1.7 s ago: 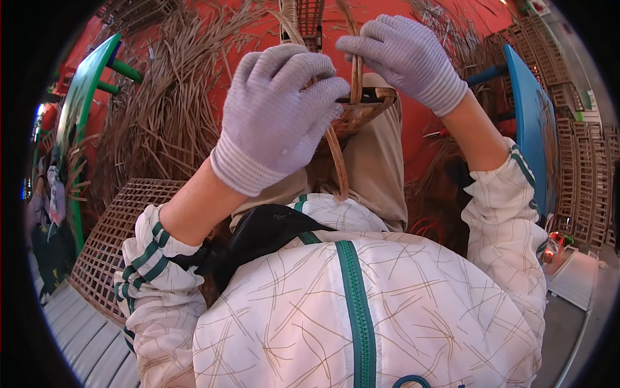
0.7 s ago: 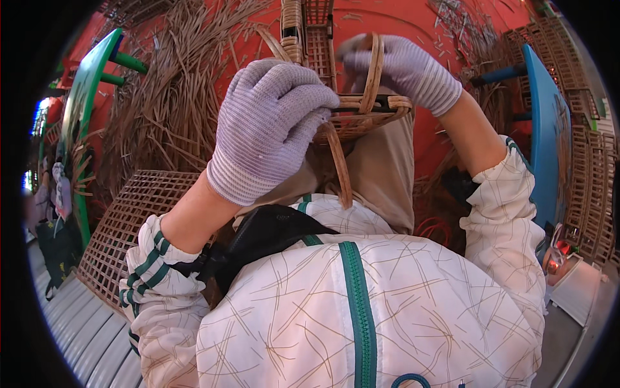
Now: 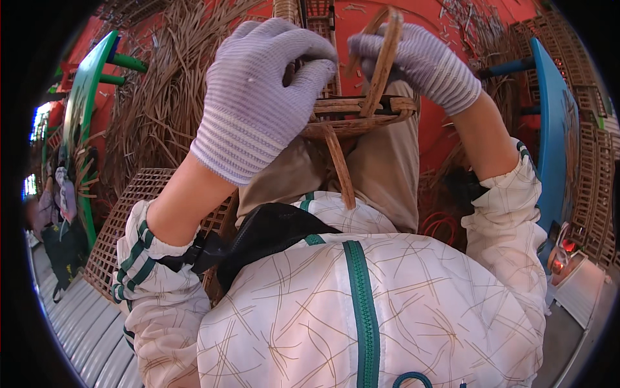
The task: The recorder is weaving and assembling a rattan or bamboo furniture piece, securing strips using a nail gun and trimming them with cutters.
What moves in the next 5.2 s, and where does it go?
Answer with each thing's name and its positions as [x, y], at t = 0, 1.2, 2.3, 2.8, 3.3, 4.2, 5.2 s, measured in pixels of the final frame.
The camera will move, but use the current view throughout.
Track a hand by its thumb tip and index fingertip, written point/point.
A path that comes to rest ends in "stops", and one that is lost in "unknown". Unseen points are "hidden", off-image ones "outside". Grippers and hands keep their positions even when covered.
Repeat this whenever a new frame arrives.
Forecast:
woven rattan furniture frame: [320, 82] [325, 74] [322, 78] [321, 81] [322, 73] [347, 53] [365, 66]
rattan binding strip: [387, 48] [350, 59] [345, 57] [352, 56] [362, 63] [402, 45] [354, 22]
left hand: [325, 68]/[324, 60] [328, 117]/[340, 102] [326, 139]/[334, 126] [331, 131]/[342, 119] [356, 138]/[357, 124] [357, 101]/[358, 70] [359, 78]/[354, 73]
right hand: [355, 42]/[351, 52] [338, 92]/[326, 93] [342, 112]/[315, 101] [350, 111]/[326, 100] [349, 111]/[333, 101] [429, 43]/[419, 9] [349, 187]/[349, 136]

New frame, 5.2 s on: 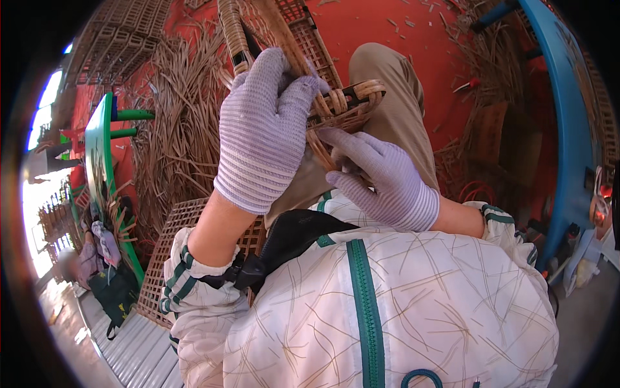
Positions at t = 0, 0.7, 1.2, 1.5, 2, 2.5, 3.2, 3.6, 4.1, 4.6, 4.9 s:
woven rattan furniture frame: [308, 68] [308, 72] [307, 74] [308, 76] [311, 73] [303, 78] [304, 84] [294, 102] [287, 80] [290, 76] [292, 72]
rattan binding strip: [283, 34] [261, 47] [256, 49] [257, 51] [297, 43] [258, 29] [294, 104] [297, 105] [292, 64] [320, 108] [320, 107]
left hand: [308, 81]/[304, 77] [294, 89]/[293, 84] [295, 93]/[295, 87] [293, 97]/[293, 90] [308, 81]/[311, 75] [219, 59]/[279, 38] [220, 9]/outside [249, 7]/[251, 10] [295, 122]/[294, 99] [311, 123]/[306, 98] [321, 123]/[314, 101]
right hand: [341, 179]/[325, 133] [345, 171]/[328, 129] [346, 171]/[340, 121] [344, 172]/[334, 122] [343, 167]/[334, 119] [318, 150]/[305, 119] [320, 135]/[307, 104] [282, 91]/[290, 87] [310, 95]/[297, 93] [305, 102]/[298, 107] [302, 102]/[303, 100]

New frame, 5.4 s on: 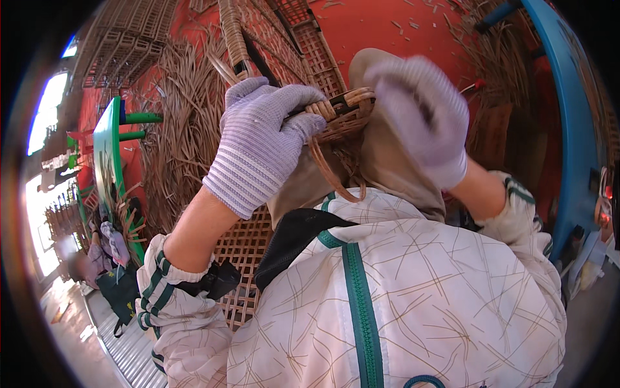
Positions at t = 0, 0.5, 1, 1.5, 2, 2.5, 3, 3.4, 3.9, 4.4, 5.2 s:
woven rattan furniture frame: [298, 70] [303, 66] [296, 71] [298, 71] [303, 73] [296, 76] [296, 74] [302, 72] [306, 76] [299, 78] [302, 95]
rattan binding strip: [320, 109] [318, 105] [310, 107] [318, 108] [323, 110] [312, 110] [313, 108] [323, 109] [330, 108] [337, 108] [336, 108]
left hand: [320, 121]/[313, 100] [319, 119]/[323, 96] [309, 118]/[317, 98] [313, 121]/[321, 98] [318, 121]/[325, 97] [311, 120]/[315, 101] [310, 118]/[315, 101] [320, 111]/[320, 99] [324, 113]/[323, 107] [321, 108]/[320, 101] [316, 115]/[322, 99]
right hand: [384, 90]/[376, 69] [345, 168]/[338, 113] [341, 171]/[328, 116] [337, 167]/[313, 135] [351, 166]/[339, 114] [344, 169]/[328, 120] [342, 166]/[323, 124] [360, 153]/[345, 115] [395, 98]/[388, 71] [361, 88]/[340, 82] [330, 100]/[311, 94]

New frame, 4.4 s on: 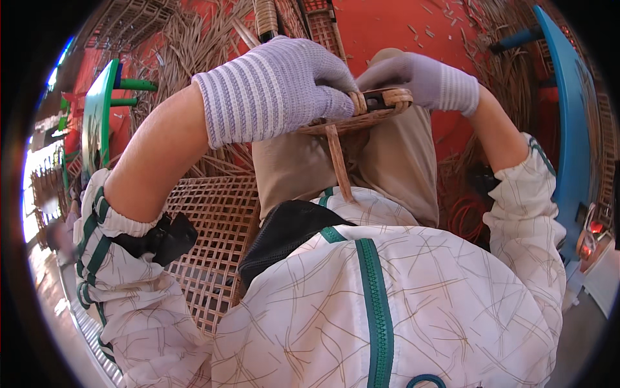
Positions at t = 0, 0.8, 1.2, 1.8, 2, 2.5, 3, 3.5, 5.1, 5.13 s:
woven rattan furniture frame: [320, 63] [315, 82] [315, 85] [330, 110] [333, 115] [319, 103] [326, 101] [320, 101] [312, 89] [313, 88]
rattan binding strip: [355, 103] [354, 103] [346, 103] [321, 108] [333, 111] [319, 101] [333, 95] [331, 106] [328, 111] [330, 111]
left hand: [339, 100]/[336, 92] [333, 107]/[339, 90] [331, 108]/[336, 94] [322, 83]/[349, 72] [324, 97]/[344, 88] [307, 92]/[320, 89] [315, 81]/[322, 73] [306, 92]/[318, 84] [300, 125]/[327, 87] [301, 125]/[325, 87]
right hand: [378, 85]/[357, 76] [343, 92]/[322, 82] [351, 114]/[336, 113] [331, 95]/[319, 93] [333, 107]/[318, 102] [324, 93]/[309, 93] [315, 96]/[306, 95] [316, 107]/[309, 110] [318, 101]/[301, 98] [319, 103]/[302, 100]

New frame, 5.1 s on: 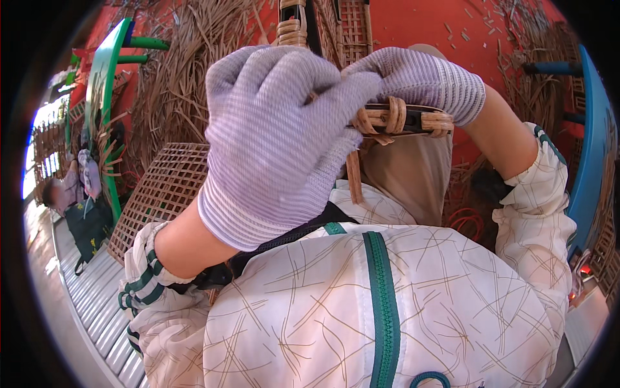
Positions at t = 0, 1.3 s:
woven rattan furniture frame: [344, 82] [344, 67]
rattan binding strip: [362, 119] [322, 162]
left hand: [325, 128]/[363, 91] [308, 112]/[315, 122]
right hand: [347, 100]/[327, 89] [361, 135]/[348, 87]

